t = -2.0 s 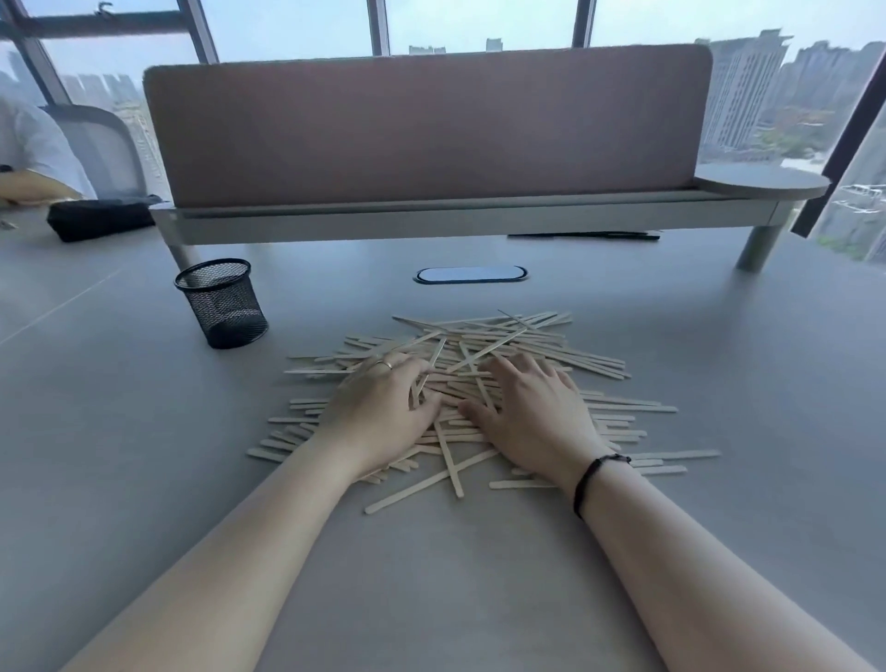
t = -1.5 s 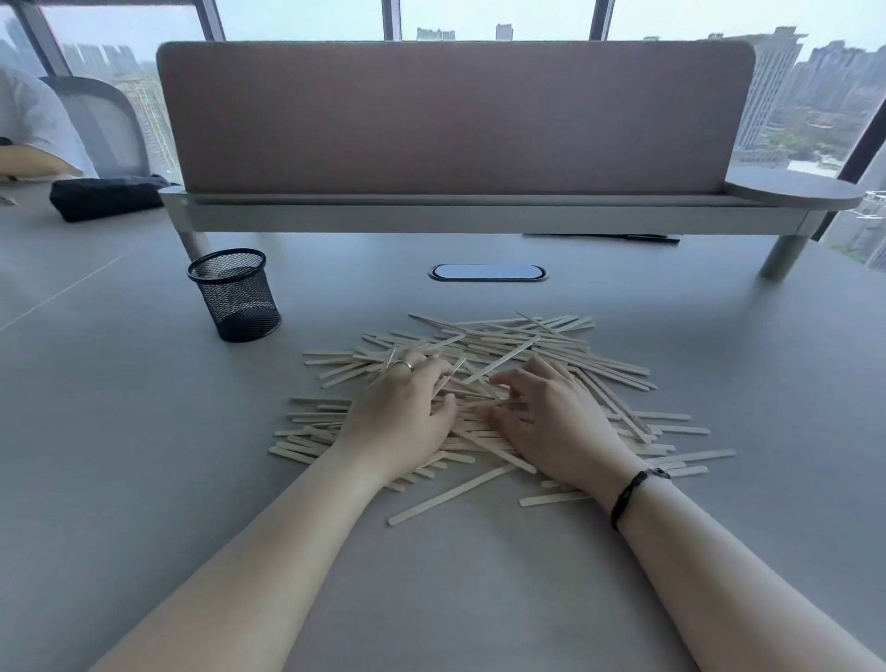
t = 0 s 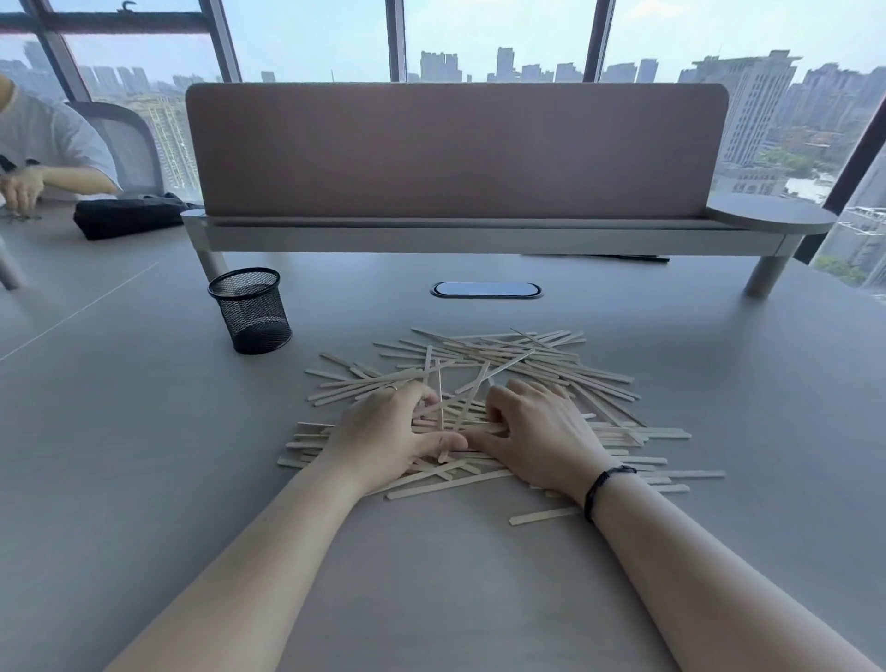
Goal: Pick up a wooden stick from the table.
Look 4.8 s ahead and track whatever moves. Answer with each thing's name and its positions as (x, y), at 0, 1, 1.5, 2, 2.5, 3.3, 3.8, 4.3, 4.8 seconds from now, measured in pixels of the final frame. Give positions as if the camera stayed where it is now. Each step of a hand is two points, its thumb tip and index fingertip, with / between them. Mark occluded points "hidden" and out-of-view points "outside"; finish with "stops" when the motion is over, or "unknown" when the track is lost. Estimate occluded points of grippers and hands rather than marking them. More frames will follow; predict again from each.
pile of wooden sticks: (478, 416) (471, 420) (471, 420) (471, 420) (471, 420) (466, 411) (462, 414) (459, 410) (439, 412)
bunch of wooden sticks: hidden (422, 409) (392, 388) (353, 338) (302, 310) (330, 362) (337, 362) (345, 363) (346, 361)
left hand: (470, 442)/(438, 401) (460, 397)/(413, 401) (415, 369)/(357, 403) (342, 309)/(362, 372) (354, 308)/(325, 352) (374, 320)/(348, 364) (374, 329)/(334, 378) (390, 339)/(383, 354) (389, 337)/(344, 393)
right hand: (458, 431)/(498, 422) (474, 403)/(515, 416) (493, 403)/(546, 420) (487, 414)/(543, 426) (473, 428)/(502, 431) (471, 472)/(493, 419) (467, 467)/(496, 421) (474, 463)/(492, 415) (475, 446)/(509, 423)

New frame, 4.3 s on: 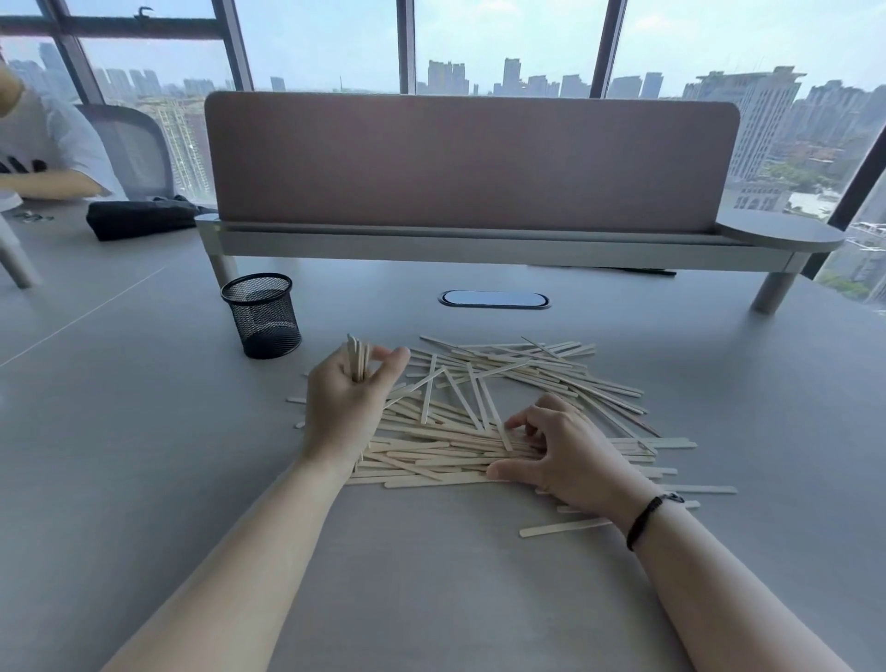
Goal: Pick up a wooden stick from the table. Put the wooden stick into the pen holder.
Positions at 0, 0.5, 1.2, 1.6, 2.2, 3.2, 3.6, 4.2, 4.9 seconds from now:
bunch of wooden sticks: (359, 371) (360, 369) (354, 368) (335, 357) (354, 363) (382, 375) (387, 371) (349, 349) (256, 235)
bunch of wooden sticks: hidden (499, 444) (489, 436) (504, 402) (531, 333) (495, 377) (502, 382) (446, 377) (428, 397)
left hand: (404, 348)/(395, 362) (402, 347)/(356, 401) (374, 332)/(380, 387) (362, 325)/(379, 351) (388, 338)/(364, 394) (423, 359)/(384, 403) (420, 363)/(380, 413) (384, 333)/(361, 394) (269, 216)/(267, 248)
right hand: (484, 474)/(502, 426) (485, 456)/(518, 434) (475, 443)/(532, 435) (492, 405)/(548, 423) (481, 321)/(516, 374) (452, 361)/(493, 397) (455, 354)/(495, 407) (412, 340)/(444, 397) (406, 339)/(444, 403)

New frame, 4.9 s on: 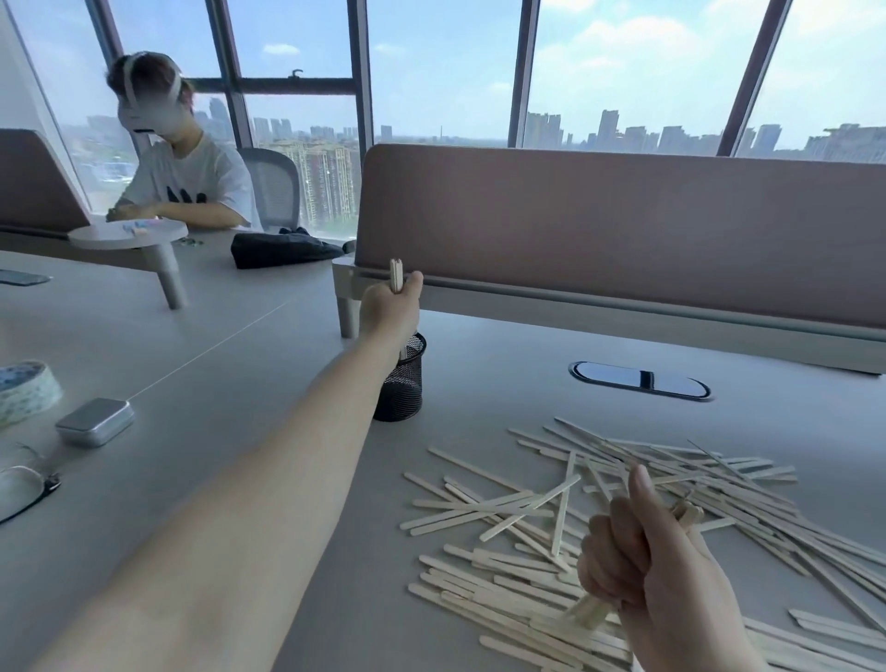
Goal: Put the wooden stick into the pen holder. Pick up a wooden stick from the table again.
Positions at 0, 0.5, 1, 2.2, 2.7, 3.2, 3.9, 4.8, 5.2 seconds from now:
black mesh pen holder: (400, 381) (396, 392) (419, 466) (414, 453) stops
pile of wooden sticks: (588, 533) (588, 533) (588, 533) (588, 533) (688, 595) (735, 632) outside (728, 651) (723, 641)
bunch of wooden sticks: (397, 288) (400, 389) (425, 455) (413, 418) stops
bunch of wooden sticks: (640, 557) (622, 565) (583, 509) (425, 412) hidden hidden hidden hidden hidden
left hand: (417, 272)/(409, 305) (430, 329)/(430, 333) (475, 384)/(460, 363) (428, 442)/(364, 385) (603, 555)/(558, 463) (727, 576)/(671, 497) (654, 606)/(590, 501) outside/(677, 566) outside/(669, 568)
right hand: (637, 485)/(652, 563) (604, 474)/(646, 557) (551, 420)/(594, 507) (566, 419)/(555, 394) (729, 504)/(750, 456) (676, 498)/(666, 472) outside/(864, 638) outside/(710, 602) outside/(758, 637)

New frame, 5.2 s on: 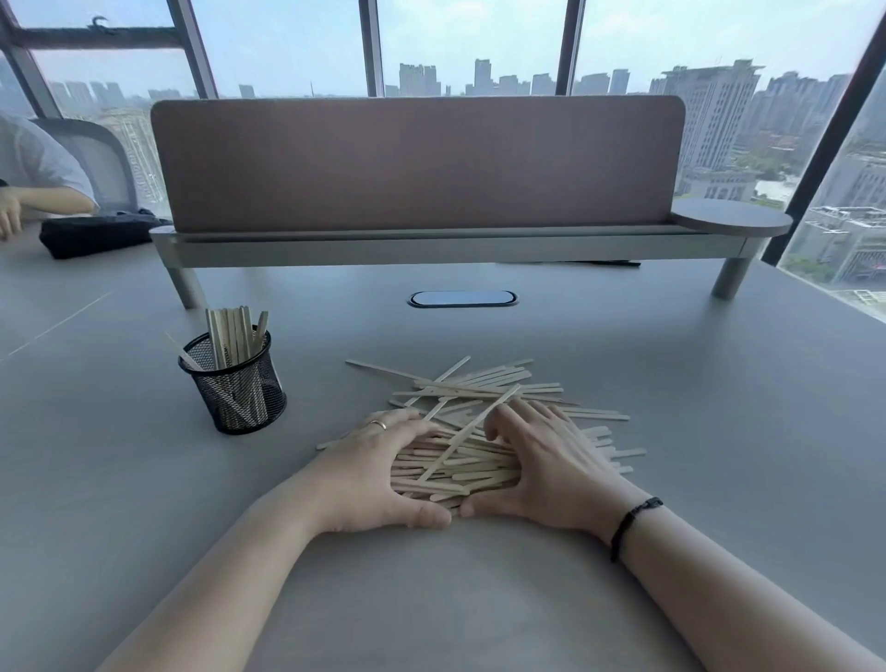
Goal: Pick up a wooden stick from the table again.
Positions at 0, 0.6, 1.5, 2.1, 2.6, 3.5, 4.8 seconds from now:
bunch of wooden sticks: hidden (478, 444) (491, 423) (529, 383) (512, 392) (512, 391) (520, 386)
left hand: (451, 521)/(443, 417) (443, 468)/(437, 416) (440, 441)/(400, 438) (431, 435)/(373, 454) (465, 488)/(427, 442) (436, 458)/(431, 440) (421, 433)/(427, 403)
right hand: (459, 511)/(490, 441) (450, 472)/(500, 446) (485, 433)/(542, 434) (518, 403)/(569, 425) (504, 405)/(544, 430) (499, 409)/(543, 432) (505, 402)/(552, 430)

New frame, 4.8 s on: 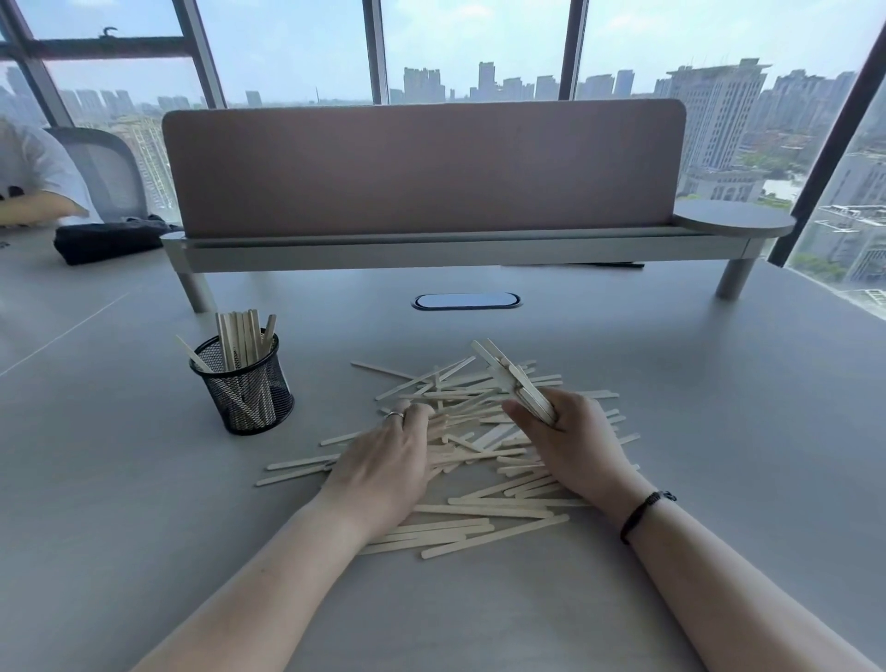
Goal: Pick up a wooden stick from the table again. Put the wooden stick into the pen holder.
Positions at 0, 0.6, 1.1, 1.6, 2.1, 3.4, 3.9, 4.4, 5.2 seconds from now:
bunch of wooden sticks: (522, 387) (518, 327) (480, 390) (469, 406) (472, 391) (244, 335) (257, 336) (257, 336) hidden
bunch of wooden sticks: (435, 452) (321, 369) (352, 388) (344, 396) (331, 402) (257, 370) (209, 370) (157, 259) (273, 338)
left hand: (425, 433)/(431, 404) (359, 345)/(340, 420) (385, 366)/(369, 426) (390, 370)/(350, 430) (351, 347)/(341, 418) (256, 334)/(272, 396) (224, 326)/(265, 365) (154, 203)/(201, 268) (247, 279)/(254, 283)
right hand: (507, 403)/(554, 431) (476, 335)/(507, 390) (443, 361)/(457, 406) (421, 371)/(452, 419) (439, 311)/(486, 371) (174, 264)/(207, 293) (247, 258)/(237, 281) (414, 452)/(407, 446) (374, 573)/(370, 457)

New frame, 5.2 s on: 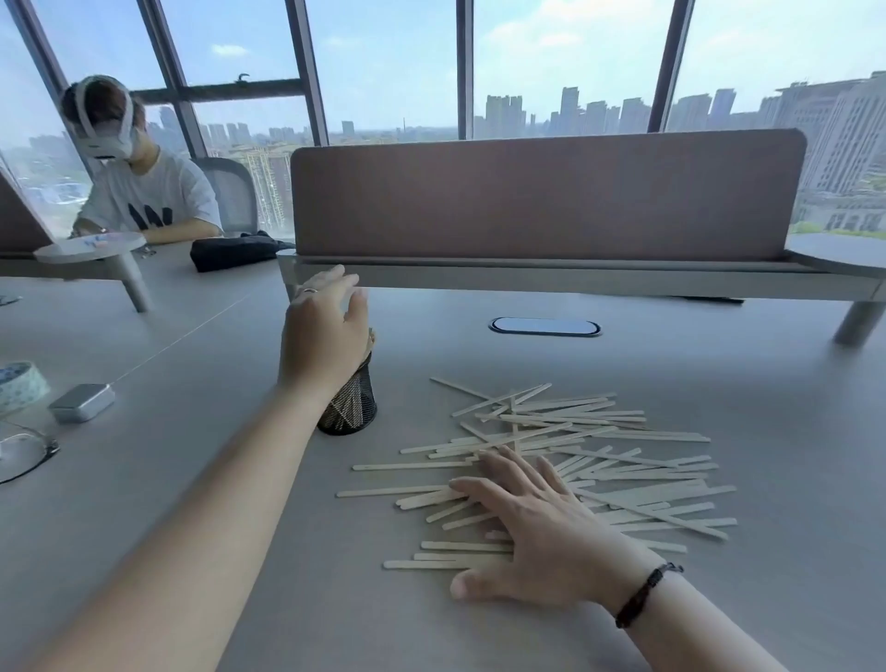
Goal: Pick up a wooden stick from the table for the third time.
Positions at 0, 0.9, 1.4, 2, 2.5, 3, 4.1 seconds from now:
pile of wooden sticks: (554, 471) (527, 456) (522, 457) (528, 458) (546, 470) (552, 473) (553, 478)
left hand: (353, 296)/(357, 299) (500, 509)/(485, 419) (498, 495)/(476, 414) (498, 490)/(482, 418) (500, 490)/(488, 423) (503, 507)/(489, 421) (510, 500)/(486, 437)
right hand: (449, 583)/(448, 470) (514, 438)/(531, 396) (455, 395)/(453, 403) (507, 437)/(513, 399) (540, 441)/(568, 443) (532, 521)/(538, 429) (511, 471)/(556, 447)

